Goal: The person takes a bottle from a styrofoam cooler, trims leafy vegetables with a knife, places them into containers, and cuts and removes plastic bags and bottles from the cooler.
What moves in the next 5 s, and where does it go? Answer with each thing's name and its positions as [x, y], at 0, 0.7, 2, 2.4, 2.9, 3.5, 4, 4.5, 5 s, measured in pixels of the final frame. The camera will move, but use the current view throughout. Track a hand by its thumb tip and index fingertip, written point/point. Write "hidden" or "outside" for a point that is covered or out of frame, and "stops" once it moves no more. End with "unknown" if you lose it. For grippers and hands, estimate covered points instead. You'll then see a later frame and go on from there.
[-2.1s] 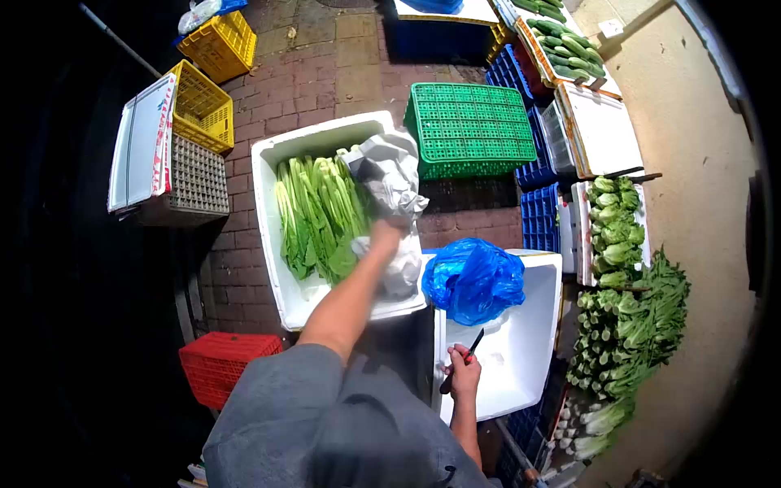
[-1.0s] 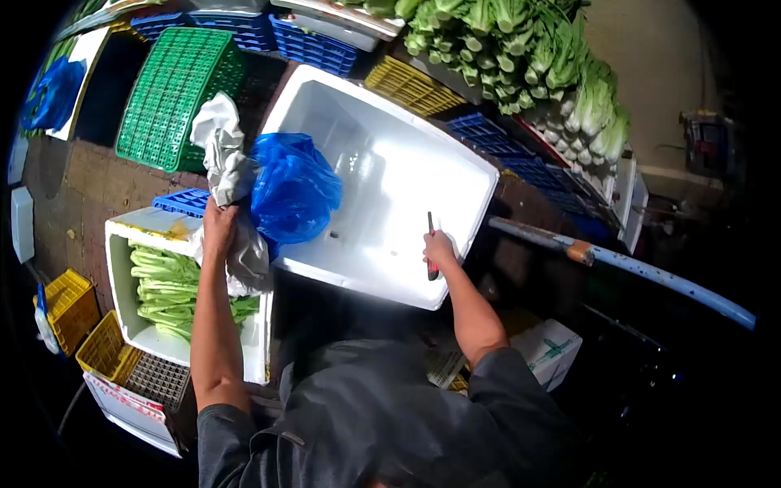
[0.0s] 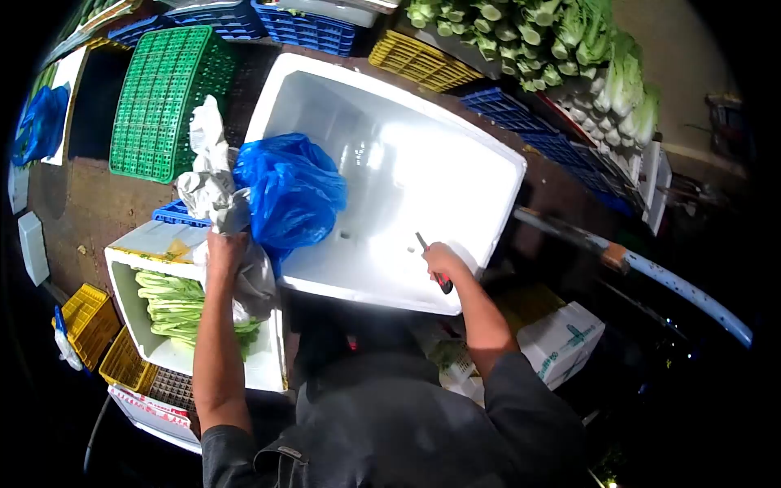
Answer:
crumpled white paper: [220, 201] [217, 195] [205, 195] [203, 181] [197, 184] stops
red and black knife: [433, 262] [379, 247] [469, 278] [439, 289] [387, 229] [387, 224] [378, 222] [379, 227] [326, 198]
white styrofoam cooler: [381, 185] [370, 185] [372, 201] [357, 216] [356, 208] stops
large blue plastic bag: [289, 193] [287, 193] [275, 197] [269, 195] stops
clear plastic bottle: [361, 168] [361, 168] [361, 168] [361, 168] [361, 168] [361, 168] [361, 168] [361, 209] [354, 189]
clear plastic bottle: hidden hidden hidden hidden [410, 249] [404, 249] [403, 239] [395, 238] [387, 237]
left hand: [242, 229]/[239, 217] [245, 223]/[232, 211] [224, 213]/[224, 200] [219, 208]/[213, 192] [213, 208]/[211, 190] [217, 210]/[211, 187] [219, 211]/[215, 193] stops
right hand: [421, 252]/[426, 260] [370, 239]/[374, 245] [457, 279]/[465, 285] [427, 287]/[434, 289] [387, 229]/[403, 230] [388, 225]/[400, 226] [383, 229]/[382, 227] [379, 230]/[379, 229] [327, 203]/[328, 203]

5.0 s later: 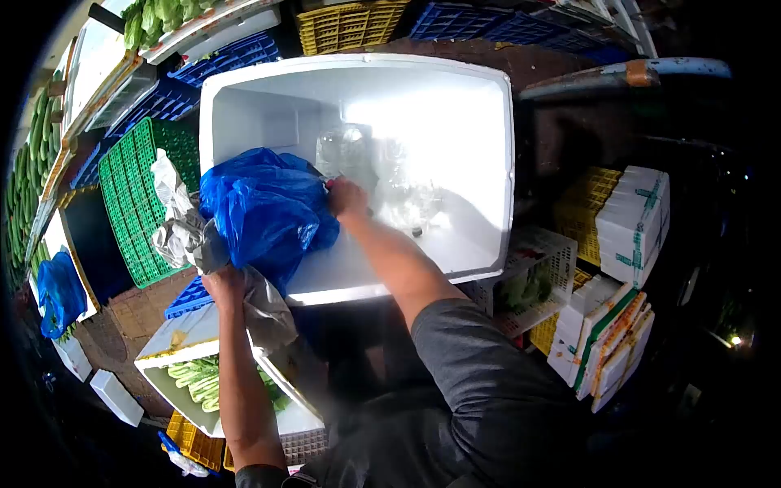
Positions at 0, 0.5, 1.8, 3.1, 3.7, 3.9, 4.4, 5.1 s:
crumpled white paper: [195, 242] [197, 236] [200, 238] [213, 262] outside outside outside outside
red and black knife: [332, 185] [398, 187] [504, 194] [494, 406] outside outside outside outside
white styrofoam cooler: [360, 177] [359, 175] [363, 171] [438, 309] [373, 470] outside outside outside
large blue plastic bag: [269, 210] [273, 207] [273, 204] [307, 240] [349, 410] [329, 479] outside [386, 484]
clear plastic bottle: [348, 156] [370, 172] [372, 184] stops
left hand: [227, 253]/[219, 238] [227, 255]/[219, 240] [229, 244]/[215, 244] [234, 305]/[223, 274] outside outside outside outside
right hand: [336, 189]/[338, 189] [384, 189]/[392, 190] [494, 202]/[515, 190] [484, 410]/[488, 410] outside outside outside outside

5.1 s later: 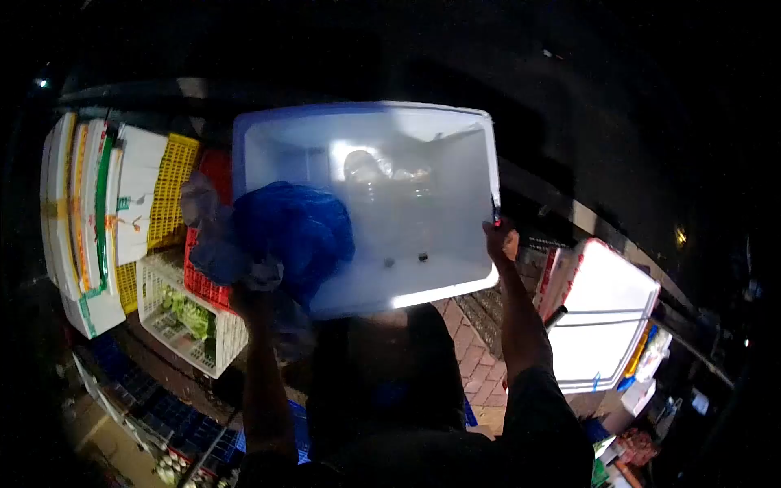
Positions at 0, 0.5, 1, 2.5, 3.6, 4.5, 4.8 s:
crumpled white paper: [238, 262] [279, 293] [305, 319] [282, 322] [376, 322] [648, 401] [623, 403]
red and black knife: [495, 217] [522, 200] [512, 188] hidden [500, 437] [560, 441] [612, 424]
white styrofoam cooler: [366, 207] [402, 209] [407, 227] [395, 251] stops
large blue plastic bag: [293, 238] [341, 264] [362, 280] [369, 287] stops
left hand: [255, 280]/[249, 272] [316, 332]/[308, 324] [343, 337]/[334, 329] [311, 315]/[304, 302] [392, 345]/[386, 324] [639, 415]/[648, 391] [626, 416]/[623, 394]
right hand: [484, 225]/[495, 227] [512, 206]/[520, 199] [512, 201]/[516, 188] [411, 266]/[416, 260] [492, 438]/[490, 437] [559, 440]/[558, 432] [609, 427]/[616, 411]

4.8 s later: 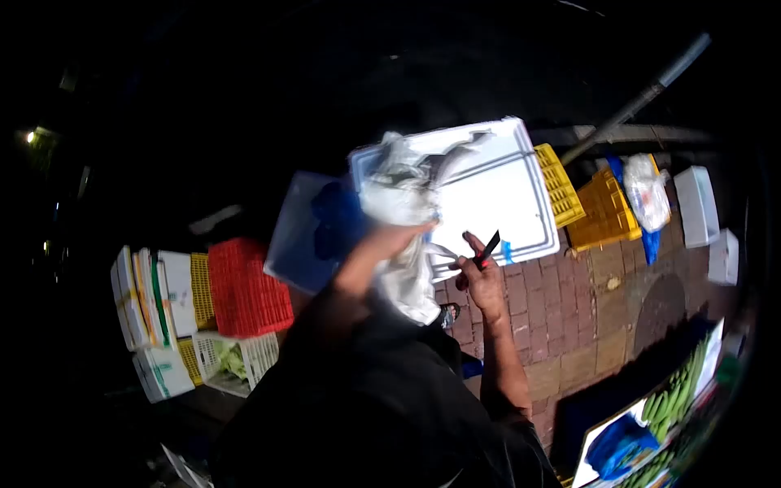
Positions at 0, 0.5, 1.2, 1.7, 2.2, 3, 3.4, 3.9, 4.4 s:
crumpled white paper: [403, 213] [349, 202] [210, 291] [288, 230] [449, 225] [590, 293] [640, 299] [673, 320] [692, 303]
red and black knife: [480, 259] [432, 229] [181, 158] [284, 186] [553, 279] [659, 366] [695, 328] [720, 336] [734, 304]
small blue plastic bag: [364, 209] [382, 215] [188, 194] hidden hidden hidden hidden hidden hidden
left hand: [434, 226]/[418, 209] [327, 203]/[324, 193] [205, 308]/[196, 304] [261, 244]/[254, 232] [498, 255]/[493, 222] [658, 320]/[655, 316] [702, 317]/[697, 315] [724, 300]/[721, 289] [735, 282]/[734, 284]
right hand: [464, 261]/[469, 239] [413, 228]/[418, 236] [177, 175]/[182, 173] [272, 207]/[276, 186] [535, 292]/[527, 275] [661, 357]/[660, 348] [694, 323]/[695, 320] [719, 330]/[718, 330] [733, 300]/[733, 300]

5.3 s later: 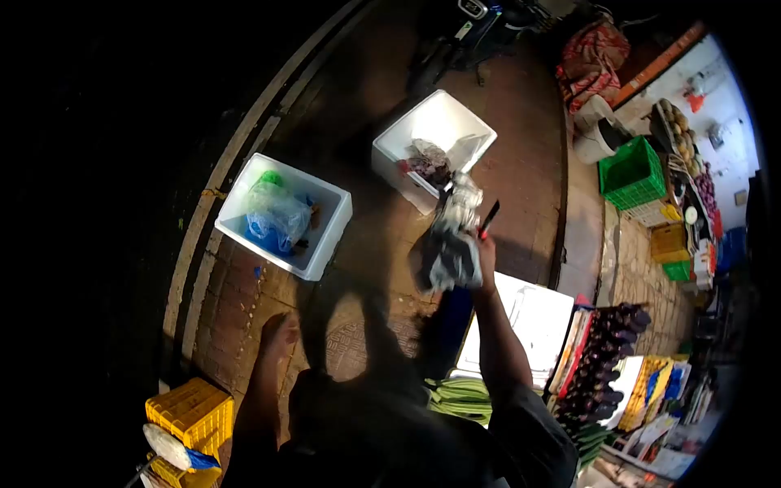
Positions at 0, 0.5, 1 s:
crumpled white paper: [454, 232] [436, 156] [436, 156]
red and black knife: [486, 226] [445, 210] [435, 300]
left hand: [287, 317]/[290, 318] [263, 402]/[271, 408] [297, 418]/[288, 413]
right hand: [466, 236]/[462, 232] [435, 213]/[441, 213] [421, 304]/[423, 301]

